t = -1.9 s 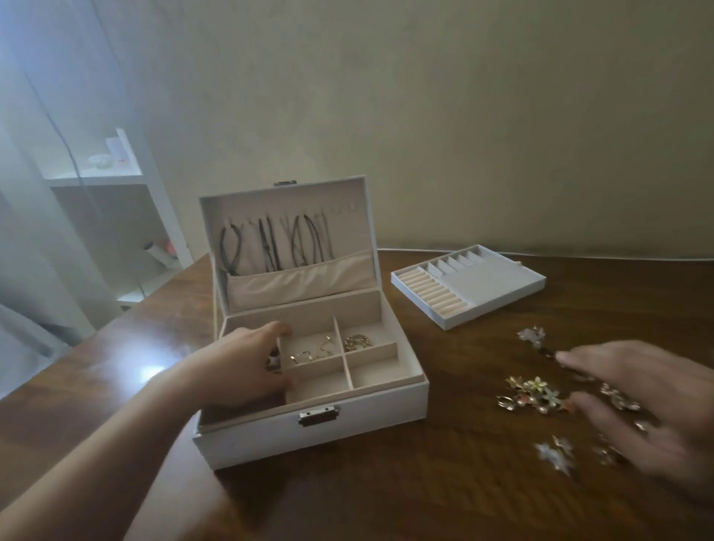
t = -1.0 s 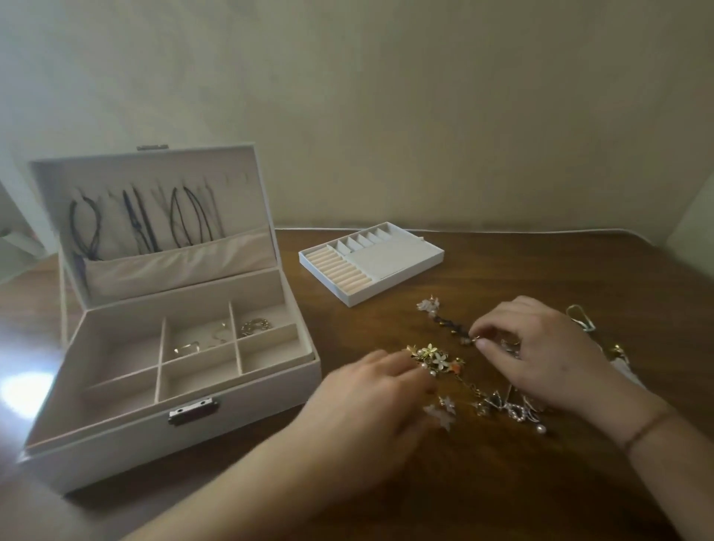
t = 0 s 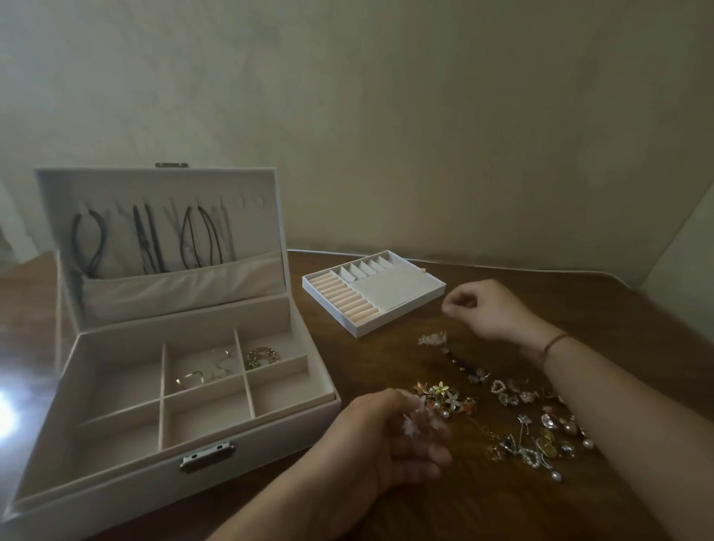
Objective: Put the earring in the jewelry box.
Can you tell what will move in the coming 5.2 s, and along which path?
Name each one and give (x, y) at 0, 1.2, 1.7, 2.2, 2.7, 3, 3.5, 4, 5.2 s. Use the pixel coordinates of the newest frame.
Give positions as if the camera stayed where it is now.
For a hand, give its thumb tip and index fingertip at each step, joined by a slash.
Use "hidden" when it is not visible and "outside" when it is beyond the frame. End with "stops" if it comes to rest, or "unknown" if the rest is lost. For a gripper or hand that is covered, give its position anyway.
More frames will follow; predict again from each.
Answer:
pale translucent flower earring: (418, 421) (414, 420) (263, 406) (121, 393) stops
pale translucent flower earring: (433, 339) (420, 404) (278, 396) (139, 388) stops
green ribbon earring: (583, 369) (583, 369) (583, 369) (583, 369) (583, 369) (583, 369) (583, 369) (585, 372) (683, 339)
left hand: (420, 400)/(435, 417) (410, 373)/(438, 399) (181, 326)/(153, 339) (111, 338)/(138, 326) (450, 396)/(455, 370) (442, 391)/(451, 366) (432, 382)/(443, 372) (427, 389)/(441, 378) (558, 425)/(559, 405)
right hand: (439, 309)/(437, 309) (406, 408)/(399, 381) unknown

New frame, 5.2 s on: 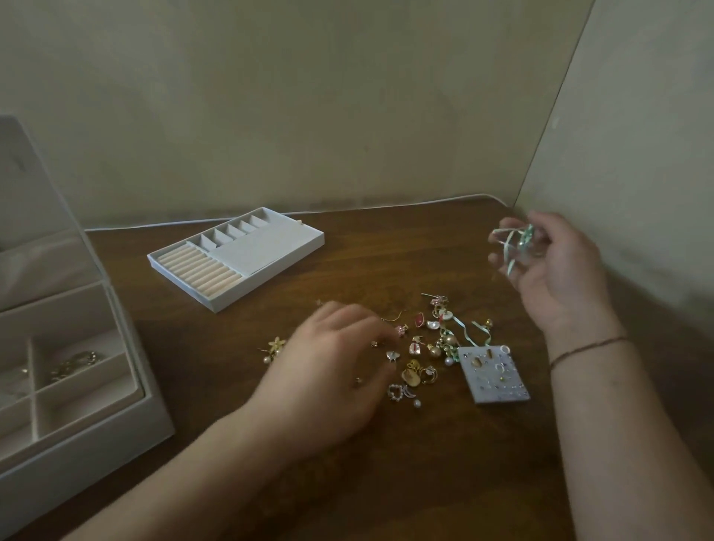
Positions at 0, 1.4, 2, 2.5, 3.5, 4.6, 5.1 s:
green ribbon earring: (518, 243) (488, 246) (309, 318) (170, 309) (175, 282) (182, 370) (106, 377)
green ribbon earring: (463, 332) (436, 283) (334, 365) (192, 363) (212, 348) (231, 358) (148, 413)
gold and orange star dangle earring: hidden hidden hidden (284, 345) (282, 356) (294, 355) (288, 354)
left hand: (399, 358)/(406, 337) (406, 239)/(412, 244) (322, 283)/(354, 290) (176, 244)/(198, 247) (170, 228)/(204, 233) (239, 377)/(211, 341) (174, 373)/(138, 372)
right hand: (522, 213)/(518, 219) (490, 210)/(492, 230) (325, 296)/(321, 303) (274, 367)/(253, 368) (200, 398)/(203, 394) (244, 347)/(240, 340) (207, 368)/(231, 322)

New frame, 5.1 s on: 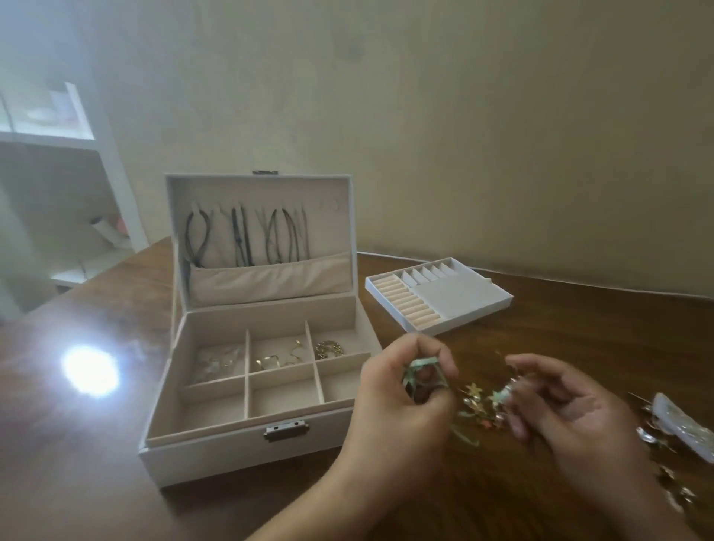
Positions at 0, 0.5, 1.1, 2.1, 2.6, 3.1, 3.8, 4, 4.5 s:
green ribbon earring: (422, 377) hidden hidden (198, 413) stops
green ribbon earring: (448, 415) hidden hidden (210, 411) stops
white card of stud earrings: (684, 426) (684, 426) (684, 426) (684, 426) (697, 425) (465, 375) (275, 396) (285, 396) (285, 396)

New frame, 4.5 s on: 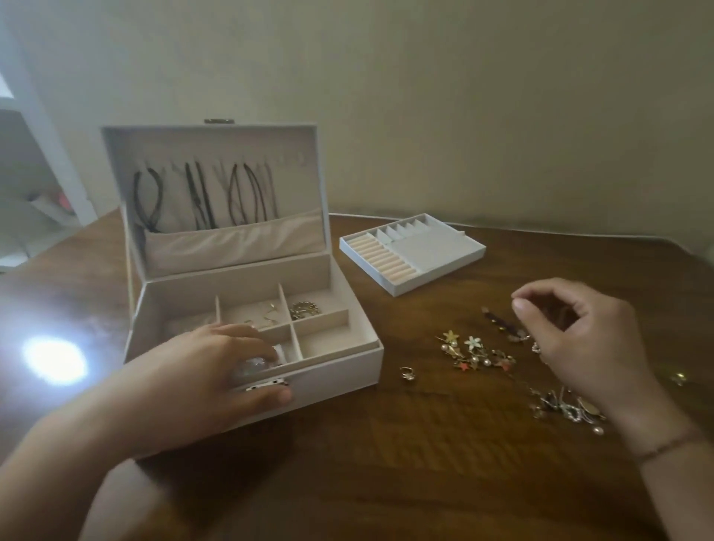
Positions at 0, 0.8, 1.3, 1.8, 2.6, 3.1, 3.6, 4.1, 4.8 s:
white flower earring with pearls: (474, 346) (474, 346) (474, 346) (474, 346) (519, 329) (502, 364) (502, 349) (481, 323) (439, 290)
left hand: (297, 392)/(290, 357) (484, 342)/(481, 328) (461, 353)/(479, 336) (468, 356)/(469, 309) (456, 314)/(473, 297) (494, 351)/(510, 371) (510, 347)/(516, 357) (493, 319)/(485, 333) (439, 281)/(455, 294)
right hand: (515, 304)/(510, 302) (531, 318)/(517, 308) (541, 342)/(525, 325) (522, 349)/(508, 321) (525, 313)/(515, 315) (505, 361)/(484, 332) (654, 268)/(654, 256) (615, 366)/(610, 358) (617, 399)/(634, 400)

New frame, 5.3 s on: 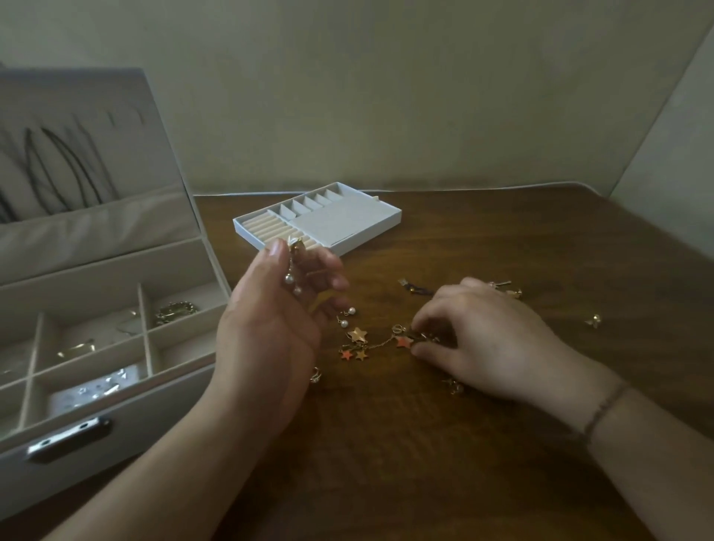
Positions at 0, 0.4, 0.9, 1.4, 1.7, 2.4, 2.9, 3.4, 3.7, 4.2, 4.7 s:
white flower earring with pearls: (292, 251) (297, 247) (289, 238) (377, 410) stops
yellow flower earring with pearls: (345, 316) (345, 316) (345, 316) (345, 316) (365, 312) (415, 304) (458, 337) (471, 322) (433, 291) (408, 305) (429, 291)
gold and orange star dangle earring: (357, 339) (357, 339) (363, 343) (515, 278) (515, 279) (502, 287) (487, 295) (476, 291) (463, 283) (424, 308) (431, 298)
left hand: (288, 243)/(317, 253) (290, 239)/(317, 251) (293, 238)/(304, 249) (407, 414)/(390, 405) (380, 318)/(378, 291) (400, 302)/(423, 302) (467, 318)/(493, 328) (468, 319)/(470, 333) (424, 294)/(430, 310) (401, 280)/(398, 308) (416, 273)/(426, 320)
right hand: (401, 344)/(397, 324) (396, 353)/(389, 333) (399, 336)/(403, 350) (516, 224)/(512, 234) (519, 236)/(511, 256) (510, 240)/(513, 254) (488, 241)/(490, 252) (490, 246)/(481, 262) (481, 258)/(476, 277) (444, 268)/(417, 298) (446, 284)/(444, 314)

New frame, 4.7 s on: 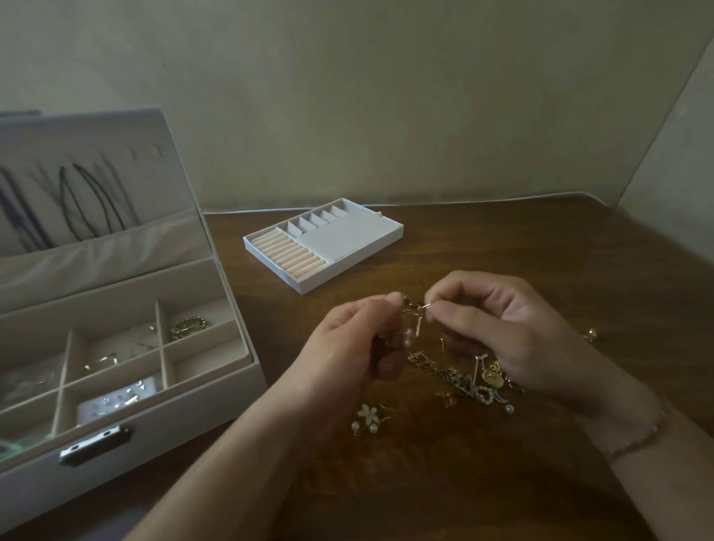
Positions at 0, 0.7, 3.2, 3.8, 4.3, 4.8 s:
yellow flower earring with pearls: (408, 315) (420, 309) hidden hidden (373, 345) (393, 332)
gold and orange star dangle earring: (421, 316) (434, 318) (145, 254) (98, 315) (67, 355) (190, 367)
left hand: (404, 293)/(411, 339) (440, 320)/(441, 333) (394, 352)/(411, 326) (412, 338)/(417, 337) (395, 315)/(401, 310) (366, 312)/(406, 314)
right hand: (431, 304)/(430, 332) (436, 303)/(438, 325) (88, 277)/(125, 284) (170, 347)/(147, 356) (100, 290)/(65, 302) (182, 341)/(156, 353)

